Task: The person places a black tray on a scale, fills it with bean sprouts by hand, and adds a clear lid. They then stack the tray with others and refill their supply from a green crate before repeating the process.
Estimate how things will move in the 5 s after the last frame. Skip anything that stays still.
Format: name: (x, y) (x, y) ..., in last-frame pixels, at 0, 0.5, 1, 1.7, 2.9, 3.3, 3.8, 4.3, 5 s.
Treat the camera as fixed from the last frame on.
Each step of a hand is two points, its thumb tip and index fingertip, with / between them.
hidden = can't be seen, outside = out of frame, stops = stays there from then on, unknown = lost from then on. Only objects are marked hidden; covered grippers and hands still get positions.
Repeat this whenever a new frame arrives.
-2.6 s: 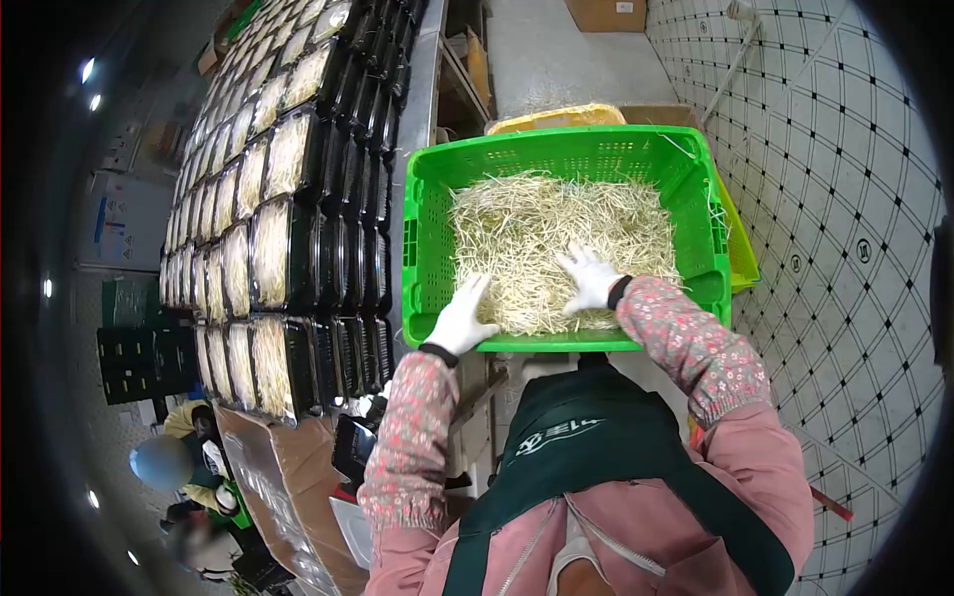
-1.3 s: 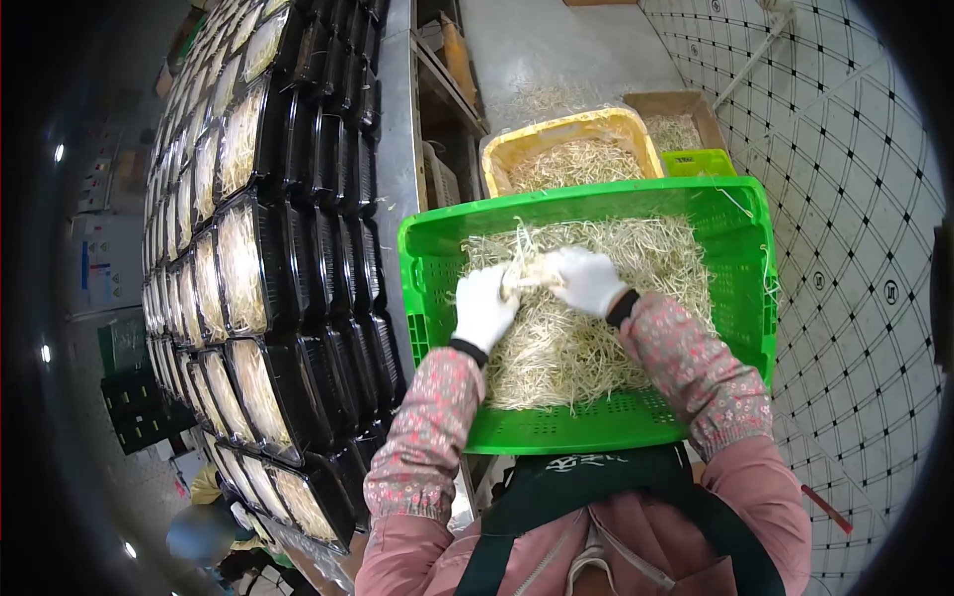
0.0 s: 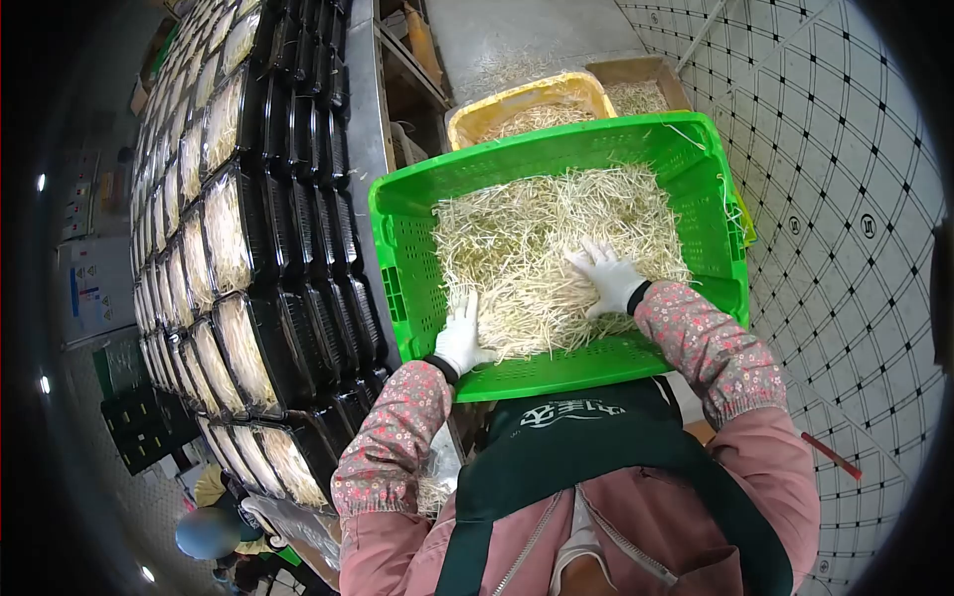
black plastic tray: (386, 492) (386, 492) (386, 492) (386, 492) (386, 492) (386, 492) (386, 492) (385, 508) (423, 579)
handful of bean sprouts: (537, 305) (551, 257) (571, 282) (563, 289) (524, 275) (540, 271) (574, 259) (440, 459) (423, 588)
left hand: (488, 344)/(478, 293) (518, 345)/(535, 292) (568, 264)/(555, 229) (542, 325)/(537, 280) (508, 322)/(502, 306) (429, 430)/(435, 409) (391, 530)/(386, 541) (379, 539)/(375, 546) (428, 592)/(419, 592)
right hand: (592, 299)/(569, 255) (565, 288)/(547, 244) (557, 222)/(563, 196) (587, 280)/(574, 258) (535, 310)/(545, 241) (547, 300)/(550, 241) (586, 285)/(572, 248) (473, 474)/(407, 440) (433, 585)/(407, 590)

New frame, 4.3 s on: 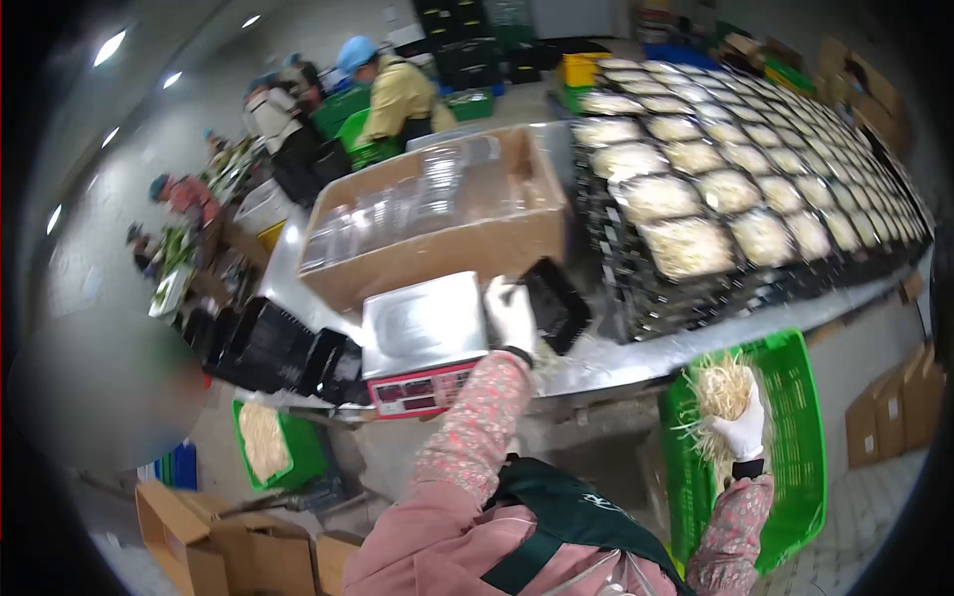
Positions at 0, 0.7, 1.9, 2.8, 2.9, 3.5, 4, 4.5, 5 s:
black plastic tray: (553, 304) (410, 320) (413, 312) stops
handful of bean sprouts: (721, 390) (398, 319) (408, 307) stops
left hand: (520, 289)/(500, 279) (399, 325)/(387, 309) (401, 311)/(395, 289) (395, 311)/(399, 295) (389, 315)/(393, 291) (403, 311)/(397, 292) (389, 309)/(389, 291) (358, 302)/(356, 285) (344, 313)/(343, 298)
right hand: (712, 418)/(745, 367) (415, 335)/(399, 295) (467, 278)/(472, 273) (496, 289)/(496, 283) (504, 291)/(506, 287) (441, 319)/(439, 303) (491, 276)/(496, 268) (536, 290)/(541, 286) (423, 272)/(408, 264)

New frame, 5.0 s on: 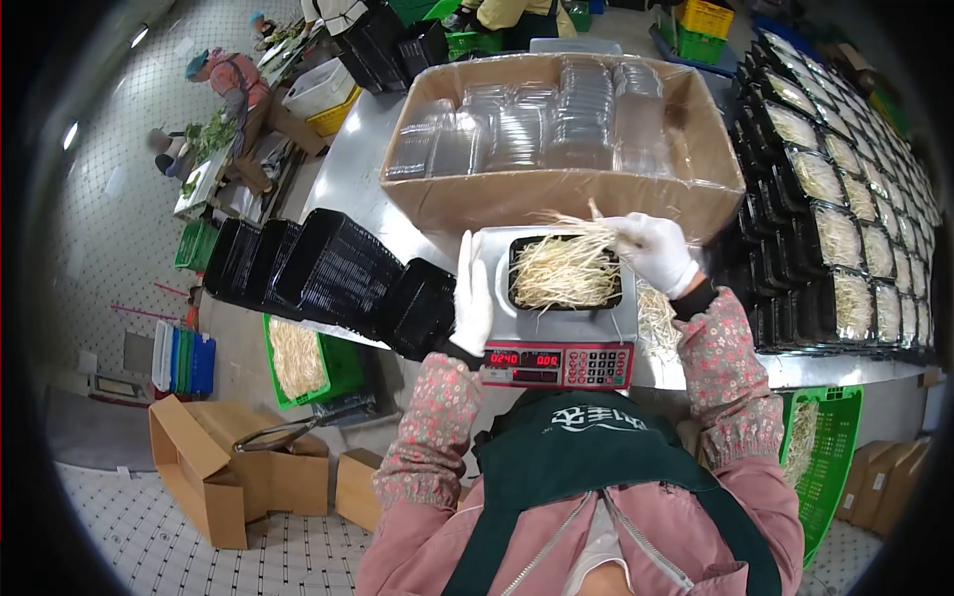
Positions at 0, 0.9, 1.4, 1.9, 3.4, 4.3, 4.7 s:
black plastic tray: (565, 273) (578, 272) (590, 276) stops
handful of bean sprouts: (565, 273) (581, 272) (596, 276) (585, 276) (579, 283) (594, 283) (591, 281)
left hand: (475, 263)/(470, 236) (551, 283)/(556, 268) (578, 286)/(588, 251) (512, 266)/(510, 242) (555, 314)/(538, 241) (588, 313)/(585, 251) (587, 309)/(566, 235)
right hand: (620, 240)/(603, 224) (619, 275)/(625, 272) (630, 280)/(635, 277) (598, 264)/(596, 250) (616, 305)/(605, 303) (629, 301)/(632, 277) (644, 255)/(645, 249)

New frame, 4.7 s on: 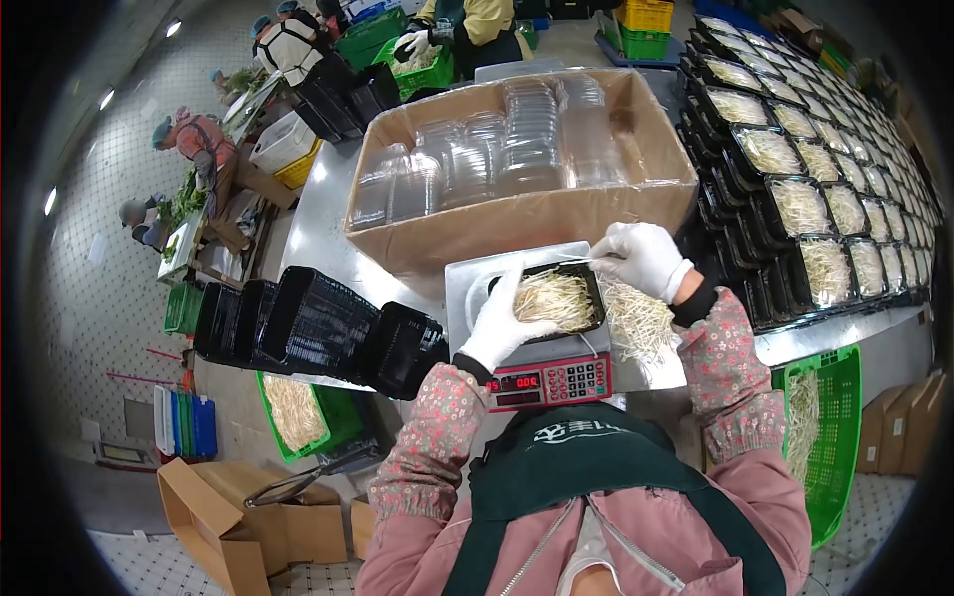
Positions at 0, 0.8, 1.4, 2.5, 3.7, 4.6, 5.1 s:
black plastic tray: (549, 302) (543, 299) (475, 329) (540, 298) stops
handful of bean sprouts: (552, 301) (513, 317) (484, 328) (551, 298) stops
left hand: (551, 328)/(520, 261) (543, 306)/(535, 277) (467, 338)/(454, 310) (526, 303)/(517, 272) (526, 316)/(518, 284) (542, 304)/(537, 268) (505, 299)/(503, 270)
right hand: (595, 268)/(595, 262) (544, 291)/(541, 280) (533, 295)/(515, 270) (642, 296)/(645, 292) (579, 273)/(571, 269) (611, 261)/(611, 255) (569, 277)/(557, 264)

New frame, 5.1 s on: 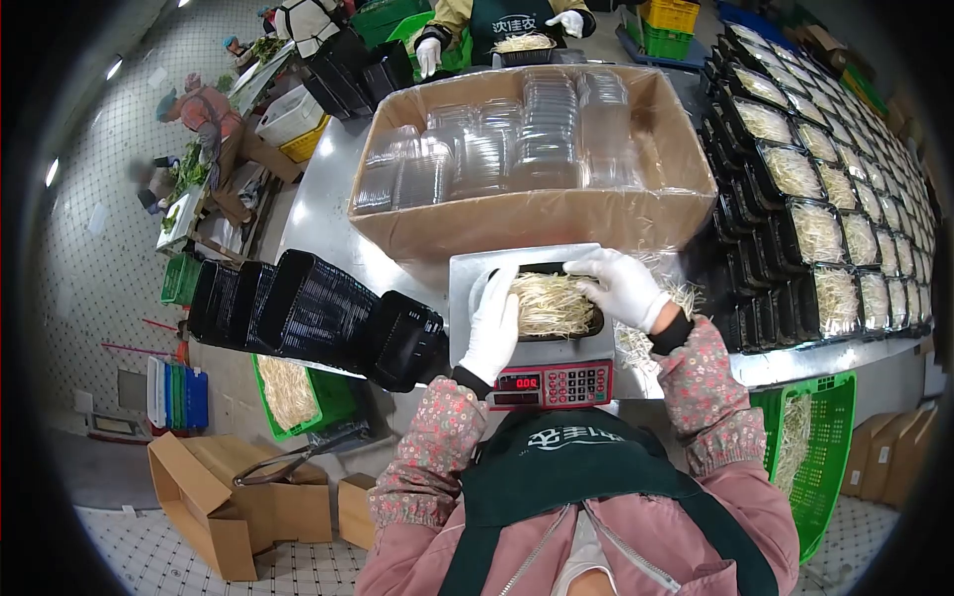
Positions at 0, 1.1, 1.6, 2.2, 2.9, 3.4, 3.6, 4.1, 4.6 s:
handful of bean sprouts: (552, 302) (552, 302) (552, 302) (552, 302) (544, 304) (544, 305) (541, 303) (530, 302) (530, 302)
clear plastic lid: hidden hidden (552, 163) (540, 300) (544, 300) (544, 303) (542, 301) stops
left hand: (512, 301)/(513, 270) (535, 301)/(530, 265) (422, 327)/(420, 306) (476, 309)/(472, 286) (494, 287)/(495, 282) (499, 335)/(496, 331) (499, 333)/(492, 333) (500, 328)/(517, 344) (413, 373)/(433, 374)
right hand: (581, 285)/(571, 270) (552, 194)/(548, 174) (561, 155)/(560, 148) (597, 298)/(595, 265) (580, 267)/(583, 270) (589, 325)/(600, 319) (586, 321)/(602, 318) (492, 296)/(494, 250) (503, 284)/(503, 234)

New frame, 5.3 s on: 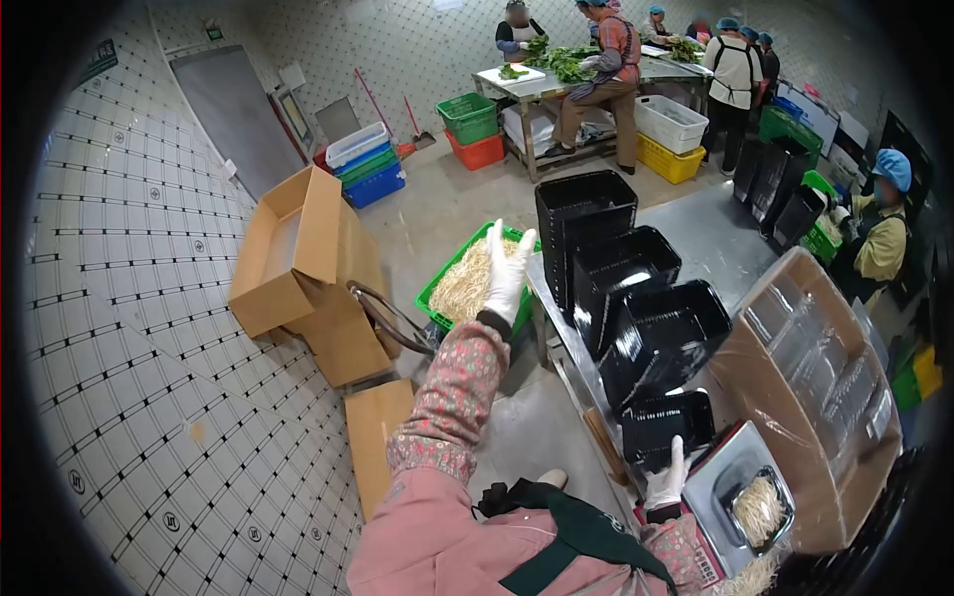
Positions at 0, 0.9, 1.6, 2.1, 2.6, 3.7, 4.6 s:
red digital scale: (730, 514) (730, 514) (730, 514) (730, 514) (730, 505) (709, 479) (709, 479)
stacks of black trays: (638, 313) (615, 281) (602, 278) stops
loose pile of bean sprouts: (748, 578) (748, 578) (748, 578) (748, 578) (748, 578) (743, 558) (741, 559)
left hand: (531, 237)/(502, 220) (542, 187)/(525, 166) (686, 328)/(697, 289) (760, 501)/(777, 472) (705, 459)/(705, 443) (724, 420)/(722, 399) (721, 305)/(720, 293)
right hand: (681, 441)/(685, 442) (648, 386)/(672, 380) (696, 502)/(699, 477) (770, 511)/(800, 490) (767, 536)/(763, 532) (779, 541)/(793, 531) (844, 524)/(847, 516)

